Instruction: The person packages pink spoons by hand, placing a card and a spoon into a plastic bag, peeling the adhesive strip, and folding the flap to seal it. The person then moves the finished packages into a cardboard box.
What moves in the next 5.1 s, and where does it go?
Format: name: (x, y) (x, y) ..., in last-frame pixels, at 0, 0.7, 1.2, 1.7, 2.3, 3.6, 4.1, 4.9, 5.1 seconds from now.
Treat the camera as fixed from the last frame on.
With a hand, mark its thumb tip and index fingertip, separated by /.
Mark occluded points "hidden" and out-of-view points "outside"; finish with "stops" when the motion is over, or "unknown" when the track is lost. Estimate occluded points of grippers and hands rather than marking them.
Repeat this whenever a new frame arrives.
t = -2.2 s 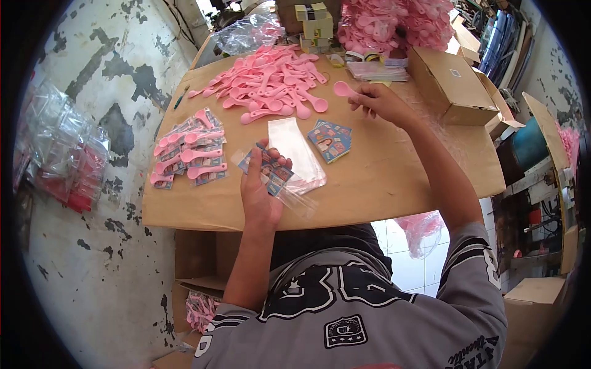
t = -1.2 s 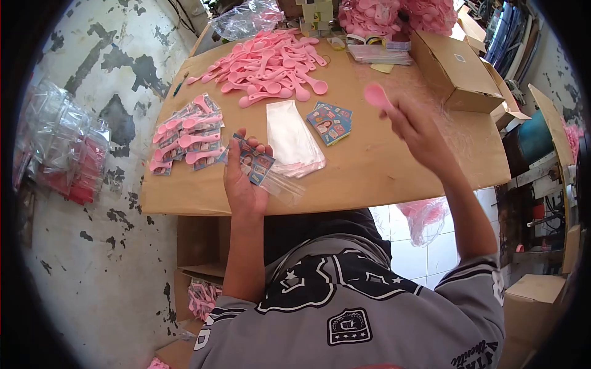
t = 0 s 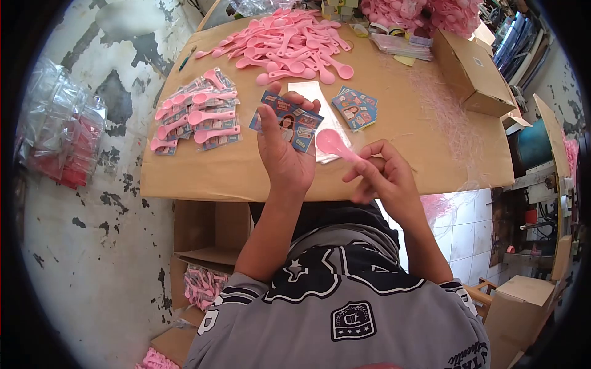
pink plastic spoon: (341, 150) (305, 129) (281, 122) (270, 140) (261, 159) (277, 119) (314, 125) (318, 132) (320, 133)
clear plastic bag with blue picture card: (294, 126) (309, 131) (290, 126) (279, 143) (272, 167) (282, 126) (327, 138) (325, 156) (325, 157)
left hand: (254, 109)/(276, 86) (275, 107)/(298, 91) (267, 94)/(282, 82) (263, 109)/(276, 99) (250, 134)/(266, 120) (260, 86)/(282, 80) (277, 101)/(302, 91) (329, 127)/(314, 90) (330, 129)/(319, 91)
right hand: (361, 162)/(360, 161) (345, 153)/(345, 143) (336, 193)/(339, 181) (344, 148)/(351, 142) (334, 129)/(342, 124) (348, 209)/(335, 201) (316, 126)/(300, 106) (336, 94)/(333, 76) (334, 92)/(332, 78)

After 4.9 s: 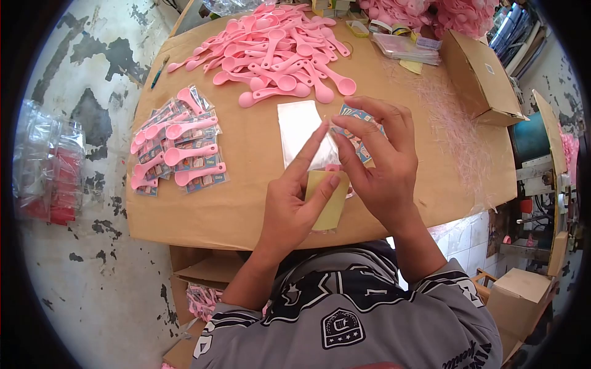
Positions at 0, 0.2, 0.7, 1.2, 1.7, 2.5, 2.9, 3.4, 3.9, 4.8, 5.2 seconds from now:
pink plastic spoon: (316, 166) (317, 168) (321, 171) (323, 162) (331, 167) (193, 130) (190, 113) stops
clear plastic bag with blue picture card: (326, 196) (327, 199) (318, 192) (323, 182) (333, 189) (203, 128) (192, 117) stops
blue picture card: (358, 131) (358, 131) (358, 131) (358, 131) (358, 131) (358, 131) (358, 131) (357, 136) (387, 113) (313, 175) (338, 160)
clear plastic bag: hidden hidden hidden hidden hidden (309, 152) (309, 152) (309, 152) (287, 134) (254, 168) (268, 157)
left hand: (335, 181)/(314, 129) (337, 187)/(322, 133) (323, 177)/(309, 137) (328, 164)/(328, 141) (308, 174)/(315, 164) (190, 159)/(197, 134) (171, 180)/(177, 157) (284, 156)/(265, 159) (275, 148)/(261, 135) (238, 155)/(249, 154) (253, 149)/(253, 136)
right hand: (345, 141)/(343, 120) (343, 140)/(341, 125) (424, 106)/(426, 106) (345, 155)/(343, 148) (360, 165)/(349, 164) (371, 155)/(373, 143) (344, 184)/(340, 172) (363, 142)/(379, 131) (395, 117)/(396, 120) (324, 178)/(332, 178) (349, 167)/(344, 159)

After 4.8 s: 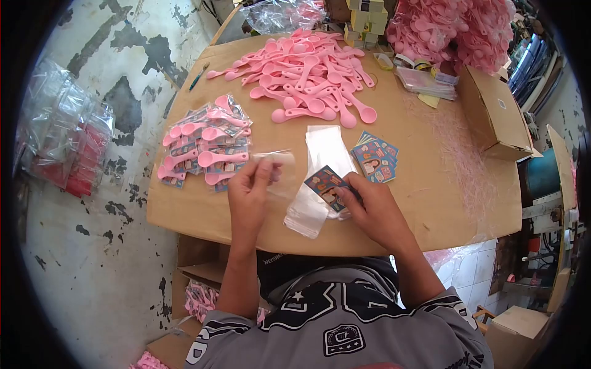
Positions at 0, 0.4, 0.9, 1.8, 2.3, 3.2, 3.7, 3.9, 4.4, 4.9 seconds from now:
pink plastic spoon: (360, 106) (360, 106) (360, 106) (360, 106) (360, 106) (368, 112) (305, 185) (295, 178) (289, 169) (323, 187)
blue picture card: (331, 188) (353, 177) (334, 187) (314, 187) (299, 177) (259, 174) (272, 176) (298, 181) (295, 174) (324, 194)
clear plastic bag: (280, 175) (293, 168) (317, 176) (319, 189) (307, 181) (273, 178) (285, 182) (304, 184) (303, 182) (338, 199)
left hand: (268, 161)/(277, 163) (282, 158)/(283, 147) (313, 168)/(318, 155) (305, 168)/(296, 130) (288, 158)/(295, 139) (230, 161)/(246, 146) (242, 163)/(262, 145) (261, 162)/(288, 147) (276, 149)/(299, 137) (287, 156)/(312, 148)
right hand: (340, 191)/(346, 192) (362, 183)/(359, 177) (349, 193)/(344, 183) (337, 193)/(337, 191) (320, 194)/(329, 179) (372, 91)/(375, 85) (340, 197)/(340, 191) (329, 202)/(339, 190) (349, 209)/(344, 188) (339, 196)/(331, 175)

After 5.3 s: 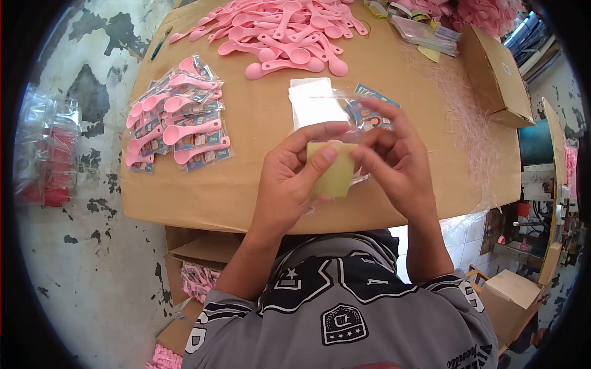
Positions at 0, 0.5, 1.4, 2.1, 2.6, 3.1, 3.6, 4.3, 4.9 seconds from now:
pink plastic spoon: hidden hidden hidden (337, 154) hidden hidden hidden (204, 124) (204, 124)
blue picture card: (331, 169) (341, 183) (339, 184) (334, 176) (343, 171) (349, 184) (193, 111) (211, 126) (211, 126)
clear plastic bag: (331, 161) (341, 176) (340, 178) (335, 172) (343, 169) (349, 184) (193, 111) (208, 125) (208, 125)
blue picture card: (372, 113) (372, 113) (372, 113) (372, 113) (372, 113) (372, 113) (372, 113) (380, 120) (357, 120)
clear plastic bag: hidden hidden hidden hidden hidden hidden (295, 167) (292, 147) (264, 130)
left hand: (336, 148)/(336, 121) (356, 172)/(343, 119) (346, 173)/(339, 123) (334, 158)/(333, 130) (317, 151)/(327, 140) (329, 177)/(322, 158) (198, 135)/(194, 109) (271, 140)/(263, 140) (271, 141)/(272, 117)
right hand: (353, 155)/(363, 104) (365, 130)/(367, 115) (363, 124)/(366, 110) (355, 158)/(350, 145) (367, 145)/(362, 136) (370, 167)/(373, 156) (394, 124)/(401, 111) (394, 118)/(402, 122) (374, 132)/(372, 126)

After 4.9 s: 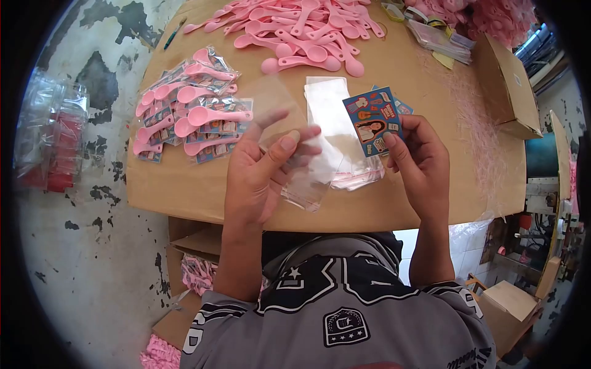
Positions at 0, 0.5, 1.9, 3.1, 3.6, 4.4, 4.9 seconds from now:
blue picture card: (373, 122) (348, 134) (300, 154) (252, 156) (240, 141) (298, 152) (326, 169)
clear plastic bag: (284, 125) (298, 131) (302, 160) (257, 170) (245, 147) (308, 165) (343, 184)
pink plastic spoon: (371, 24) (371, 24) (371, 24) (375, 25) (335, 163) (289, 141) (332, 155)
left hand: (288, 136)/(289, 113) (295, 116)/(297, 99) (297, 129)/(298, 93) (235, 133)/(248, 115) (208, 123)/(224, 104) (275, 121)/(300, 104) (290, 120)/(326, 108)
right hand: (390, 134)/(388, 128) (366, 145)/(363, 139) (330, 165)/(339, 163) (383, 33)/(385, 25) (365, 178)/(358, 167) (351, 182)/(355, 137) (347, 176)/(338, 158)

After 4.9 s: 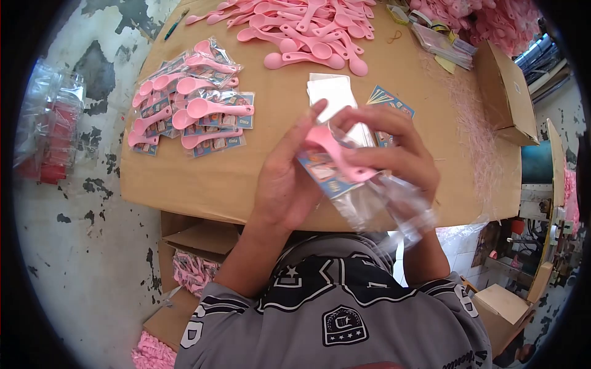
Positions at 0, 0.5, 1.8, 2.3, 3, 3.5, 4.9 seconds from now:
blue picture card: (332, 166) (346, 165) (361, 171) (372, 179) (361, 170) (177, 94) hidden
clear plastic bag: (351, 182) (347, 157) (361, 167) (372, 178) (361, 170) (177, 94) hidden
pink plastic spoon: (338, 152) hidden (385, 148) (373, 153) (353, 160) (171, 87) hidden
pile of packaged pink spoons: (189, 101) (189, 101) (189, 101) (189, 101) (189, 101) (189, 101) (181, 135)
left hand: (296, 115)/(331, 105) (354, 150)/(351, 113) (361, 159)/(363, 132) (346, 164)/(350, 154) (348, 182)/(358, 147) (185, 122)/(195, 91) (170, 208)/(146, 211)
right hand: (353, 174)/(346, 155) (385, 138)/(412, 100) (394, 152)/(387, 143) (399, 163)/(392, 162) (384, 164)/(388, 141) (453, 140)/(452, 131) (174, 187)/(151, 137)

